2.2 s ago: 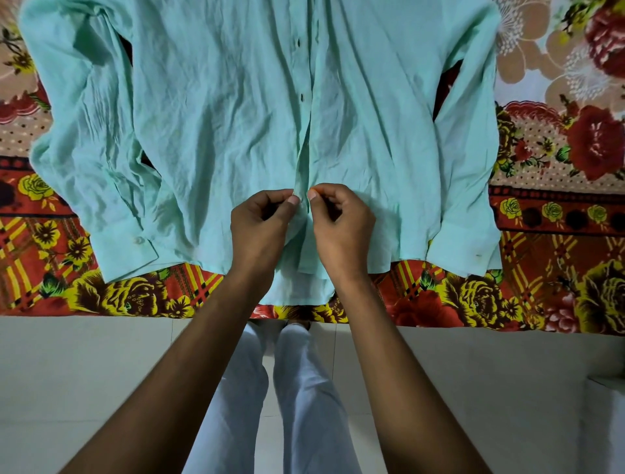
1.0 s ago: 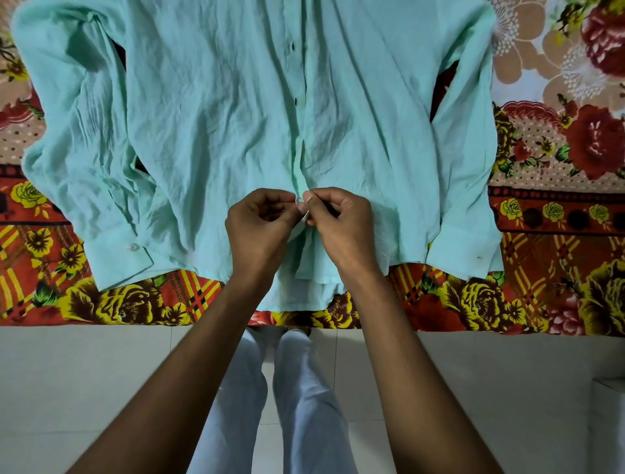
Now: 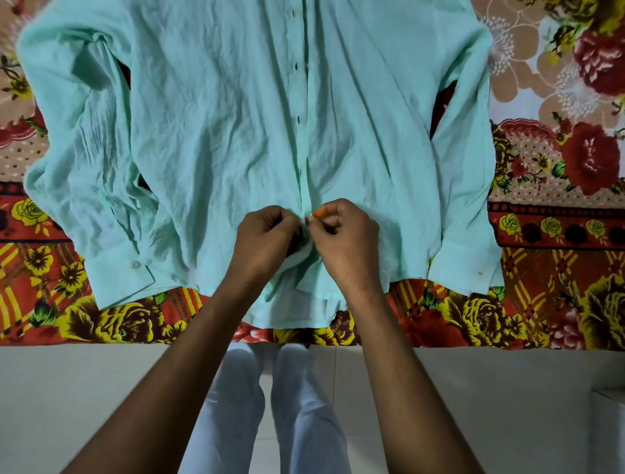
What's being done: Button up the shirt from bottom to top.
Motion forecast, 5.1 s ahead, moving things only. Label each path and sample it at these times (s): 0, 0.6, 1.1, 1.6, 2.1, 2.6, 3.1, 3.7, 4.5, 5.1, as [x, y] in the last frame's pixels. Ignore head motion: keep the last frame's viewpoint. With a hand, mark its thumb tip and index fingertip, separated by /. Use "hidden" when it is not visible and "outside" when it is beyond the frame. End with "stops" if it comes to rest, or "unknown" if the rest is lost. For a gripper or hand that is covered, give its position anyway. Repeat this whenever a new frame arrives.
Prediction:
left hand: [293, 223]/[297, 234] [277, 172]/[285, 179] [289, 166]/[294, 169] [298, 175]/[301, 174] [296, 177]/[298, 181] [297, 123]/[290, 123] [278, 121]/[283, 130] [274, 121]/[280, 131] [286, 111]/[298, 113] [289, 114]/[291, 120]
right hand: [313, 216]/[319, 213] [301, 178]/[302, 170] [308, 162]/[307, 162] [312, 167]/[306, 162] [309, 174]/[311, 174] [329, 129]/[312, 115] [302, 118]/[305, 121] [299, 124]/[297, 116] [303, 114]/[304, 110] [302, 112]/[302, 117]

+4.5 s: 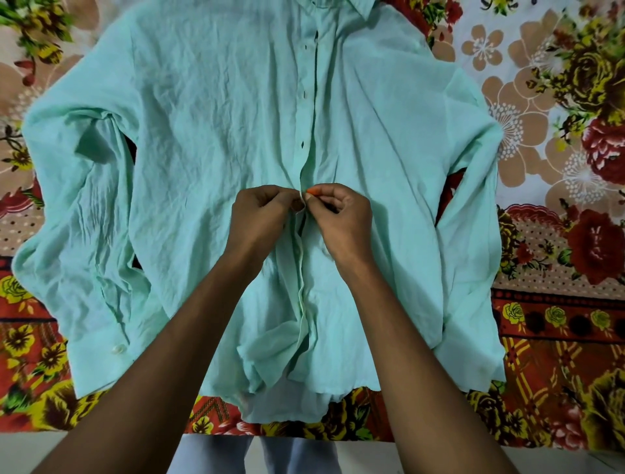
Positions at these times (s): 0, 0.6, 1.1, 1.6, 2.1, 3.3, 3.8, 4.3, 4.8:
left hand: [291, 198]/[303, 202] [294, 197]/[296, 203] [302, 148]/[295, 152] [287, 140]/[294, 145] [294, 140]/[300, 144] [316, 93]/[294, 90] [291, 88]/[294, 97] [292, 86]/[303, 89] [302, 88]/[305, 95]
right hand: [308, 198]/[309, 195] [308, 194]/[307, 198] [321, 157]/[308, 150] [306, 146]/[309, 147] [308, 142]/[305, 143] [321, 87]/[317, 90] [311, 91]/[309, 91] [313, 86]/[308, 87] [314, 83]/[306, 85]

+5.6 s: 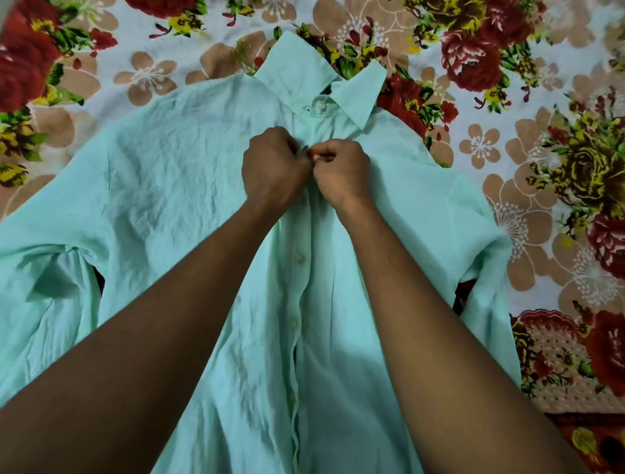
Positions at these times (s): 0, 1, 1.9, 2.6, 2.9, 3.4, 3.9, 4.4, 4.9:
mint green button-up shirt: [295, 323] [295, 319] [296, 321] [299, 314] [297, 310] [302, 306] [297, 304] [300, 297] [300, 294]
left hand: [304, 152]/[295, 154] [301, 149]/[298, 141] [303, 156]/[287, 145] [304, 131]/[293, 139] [314, 125]/[326, 95] [310, 111]/[303, 109] [290, 95]/[289, 106] [303, 105]/[305, 107] [302, 112]/[312, 108]
right hand: [318, 159]/[310, 151] [308, 148]/[308, 151] [309, 148]/[305, 154] [323, 153]/[324, 152] [323, 161]/[323, 152] [326, 93]/[333, 100] [315, 111]/[328, 108] [308, 102]/[310, 116] [314, 107]/[315, 112]

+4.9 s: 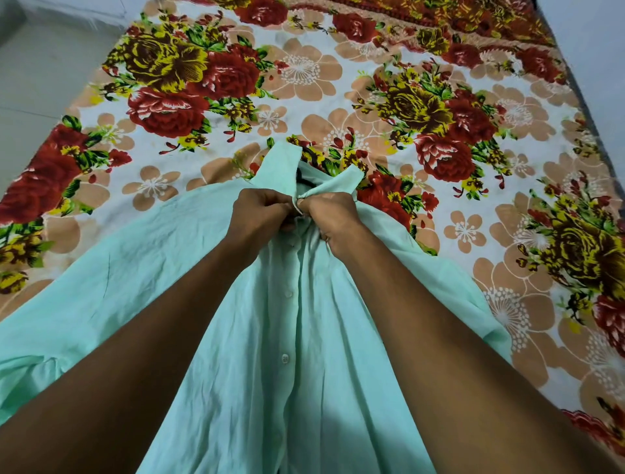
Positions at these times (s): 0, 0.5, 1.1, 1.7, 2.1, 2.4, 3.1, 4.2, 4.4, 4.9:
mint green button-up shirt: [286, 401] [285, 403] [266, 471] [266, 471] outside outside outside outside outside outside
left hand: [289, 212]/[298, 209] [290, 209]/[291, 211] [184, 274]/[184, 263] outside outside outside outside outside outside outside
right hand: [300, 207]/[302, 211] [303, 201]/[302, 212] [212, 270]/[220, 265] outside outside outside outside outside outside outside

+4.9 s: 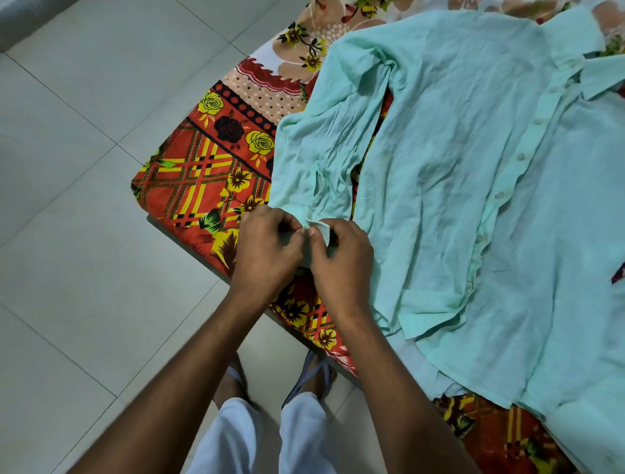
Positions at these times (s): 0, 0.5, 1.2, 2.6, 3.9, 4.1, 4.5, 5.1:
mint green button-up shirt: [490, 202] [488, 204] [492, 207] [498, 209] [576, 268] [572, 273] [574, 277] [588, 289]
left hand: [302, 227]/[298, 231] [298, 229]/[296, 230] [306, 221]/[299, 235] [319, 245]/[329, 226] [573, 455]/[588, 438] [597, 456]/[592, 440] [604, 463]/[600, 456] outside
right hand: [315, 225]/[316, 224] [318, 223]/[311, 248] [307, 231]/[305, 232] [378, 237]/[381, 244] [609, 459]/outside [618, 460]/[623, 457] outside outside

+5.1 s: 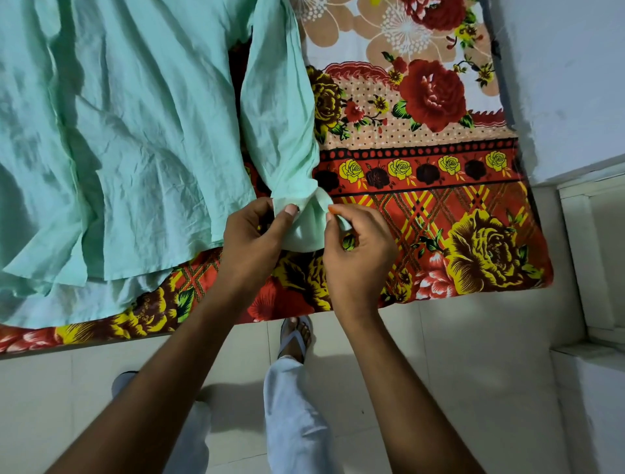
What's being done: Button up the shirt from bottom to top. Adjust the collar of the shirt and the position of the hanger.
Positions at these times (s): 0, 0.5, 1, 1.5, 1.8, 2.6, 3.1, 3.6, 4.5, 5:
mint green button-up shirt: [96, 109] [91, 112] [91, 111] [96, 110] [101, 116] [78, 106] [78, 106] [82, 68] [50, 3] [83, 54]
left hand: [292, 206]/[301, 207] [294, 213]/[304, 211] [305, 221]/[307, 219] [306, 231]/[308, 234] [311, 232]/[315, 241] [282, 176]/[279, 164] [84, 2]/outside outside outside outside
right hand: [335, 216]/[337, 203] [311, 215]/[334, 201] [319, 221]/[339, 210] [324, 226]/[335, 222] [323, 232]/[325, 220] [306, 178]/[309, 148] [124, 2]/outside outside outside outside

